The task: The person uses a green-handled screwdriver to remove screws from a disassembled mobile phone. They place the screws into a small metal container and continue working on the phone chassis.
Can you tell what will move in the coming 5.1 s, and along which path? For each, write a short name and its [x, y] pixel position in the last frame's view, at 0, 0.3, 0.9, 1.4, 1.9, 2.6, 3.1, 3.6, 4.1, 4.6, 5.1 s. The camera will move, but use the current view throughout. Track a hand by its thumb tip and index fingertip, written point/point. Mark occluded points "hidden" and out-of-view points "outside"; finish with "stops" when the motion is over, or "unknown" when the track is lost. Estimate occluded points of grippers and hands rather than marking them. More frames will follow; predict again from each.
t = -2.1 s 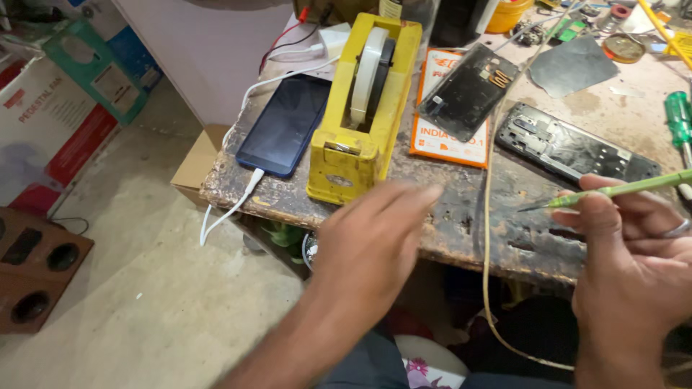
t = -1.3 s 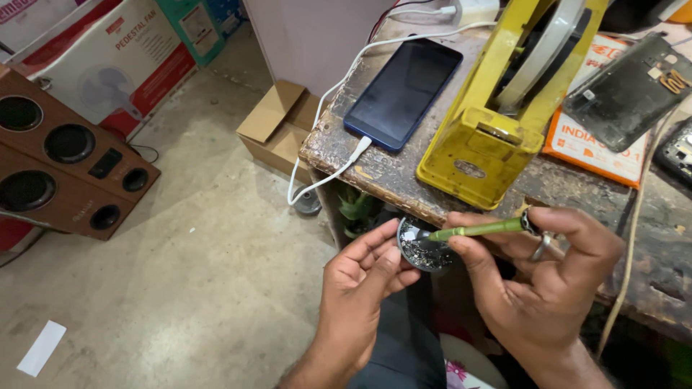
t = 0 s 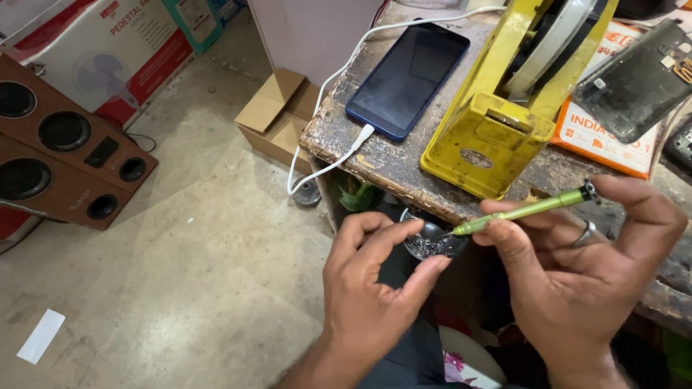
green-handled precision screwdriver: [517, 213] [623, 208] outside outside outside outside [511, 220] [488, 219] [516, 202] [503, 215] [487, 213]
left hand: [439, 262]/[413, 222] [472, 235]/[463, 218] [595, 210]/[616, 196] [622, 188]/[641, 170] [603, 200]/[618, 185] [465, 241]/[461, 230] [410, 214]/[412, 201] [404, 226]/[406, 212] [442, 258]/[432, 222] [407, 220]/[413, 214] [408, 228]/[409, 219]
right hand: [500, 220]/[591, 187] [586, 221]/[637, 210] outside outside outside outside [495, 233]/[579, 193] [471, 234]/[544, 196] [504, 215]/[585, 179] [488, 221]/[574, 181] [473, 228]/[546, 192]

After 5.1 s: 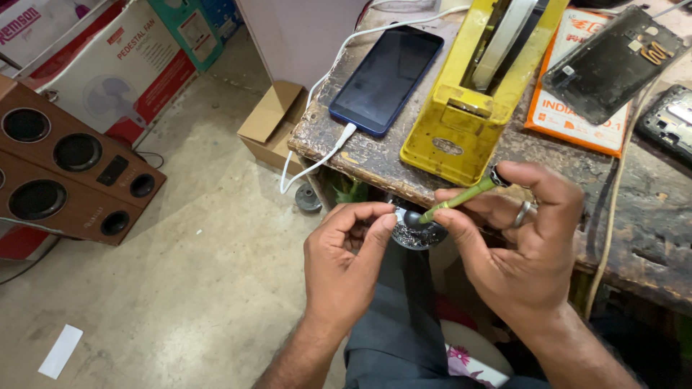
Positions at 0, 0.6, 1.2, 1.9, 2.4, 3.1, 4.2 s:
green-handled precision screwdriver: [458, 200] [481, 188] [656, 171] outside outside outside outside
left hand: [389, 219]/[390, 211] [394, 218]/[397, 206] [482, 212]/[477, 193] [582, 183]/[603, 175] [568, 217]/[570, 199] [404, 213]/[401, 197] [582, 182]/[584, 155]
right hand: [449, 216]/[509, 175] [474, 200]/[543, 162] [629, 188]/[671, 176] outside outside outside outside

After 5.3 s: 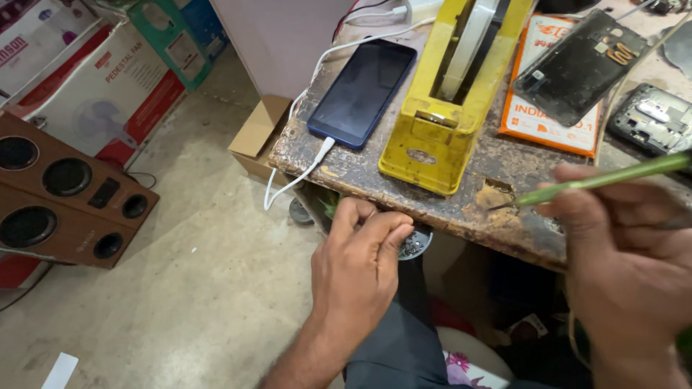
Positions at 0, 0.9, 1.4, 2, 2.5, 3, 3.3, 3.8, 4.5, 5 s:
green-handled precision screwdriver: [592, 183] [427, 212] [436, 201] [444, 196] [406, 204] [443, 191] [457, 187] [456, 185] [414, 198] [444, 183]
left hand: [405, 228]/[402, 220] [372, 238]/[367, 207] [363, 246]/[357, 208] [393, 241]/[381, 225] [408, 270]/[346, 193] [403, 246]/[378, 212] [404, 243]/[385, 219] [392, 244]/[384, 215] [344, 242]/[337, 200] [395, 246]/[379, 213]
right hand: [568, 178]/[588, 165] [422, 226]/[472, 184] [433, 213]/[492, 167] [440, 205]/[501, 161] [401, 217]/[440, 169] [439, 202]/[499, 159] [457, 195]/[516, 154] [451, 194]/[511, 151] [407, 209]/[454, 164] [441, 190]/[496, 139]

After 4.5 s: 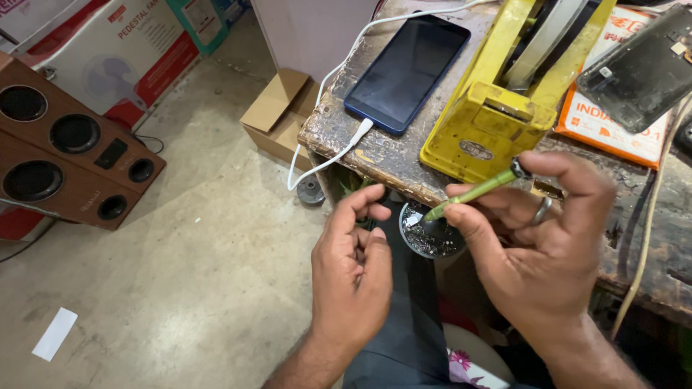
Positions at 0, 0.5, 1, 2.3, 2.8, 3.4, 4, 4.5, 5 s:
green-handled precision screwdriver: [470, 196] [507, 182] [512, 183] outside outside outside outside outside outside
left hand: [380, 235]/[376, 190] [440, 246]/[426, 208] [443, 240]/[423, 206] [628, 216]/[646, 208] [640, 197]/[659, 189] [651, 203]/[654, 195] [661, 203]/[657, 193] [657, 207]/[651, 200] outside
right hand: [459, 207]/[527, 163] [502, 190]/[579, 140] [508, 191]/[585, 141] outside outside outside outside outside outside

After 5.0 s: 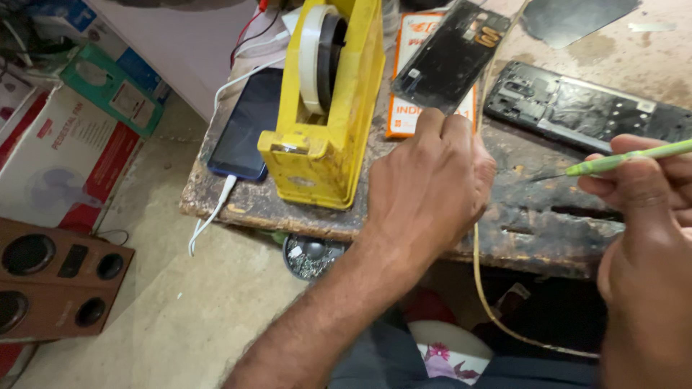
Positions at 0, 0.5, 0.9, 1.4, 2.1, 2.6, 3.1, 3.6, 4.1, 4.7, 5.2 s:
green-handled precision screwdriver: [627, 159] [561, 172] [383, 205] [346, 216] [297, 222] [306, 231] [312, 224] [319, 210] [321, 207] [304, 229] [311, 218]
left hand: [480, 147]/[459, 140] [315, 251]/[309, 243] [307, 252]/[307, 239] [269, 245]/[267, 232] [265, 250]/[259, 231] [272, 253]/[262, 232] [271, 255]/[264, 232] [289, 266]/[273, 242] [293, 258]/[287, 245] [262, 254]/[268, 236] [266, 258]/[269, 240]
right hand: [637, 164]/[627, 158] [595, 180]/[570, 154] [387, 207]/[428, 162] [350, 228]/[377, 182] [301, 231]/[318, 192] [312, 240]/[329, 196] [320, 231]/[341, 192] [322, 217]/[351, 172] [322, 215]/[354, 171] [309, 238]/[330, 192] [317, 227]/[340, 188]

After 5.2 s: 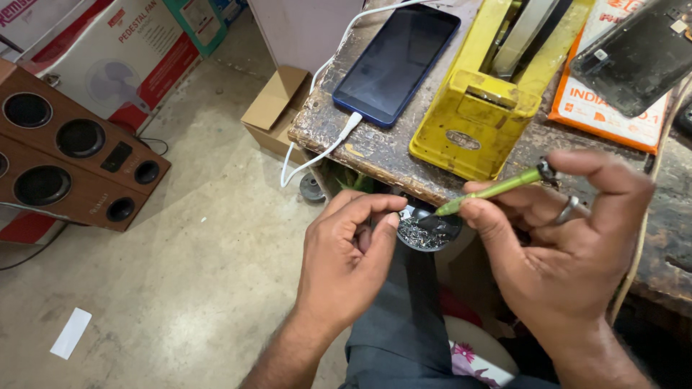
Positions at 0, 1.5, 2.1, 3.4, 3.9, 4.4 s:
green-handled precision screwdriver: [487, 192] [503, 180] [529, 184] outside [681, 251] [548, 208]
left hand: [393, 220]/[399, 202] [432, 236]/[420, 208] [437, 224]/[427, 209] [453, 273]/[376, 210] [453, 262]/[382, 189] [442, 257]/[378, 189]
right hand: [482, 204]/[559, 168] [497, 187]/[577, 143] [530, 195]/[617, 157] outside [663, 239]/outside [537, 221]/[644, 190]

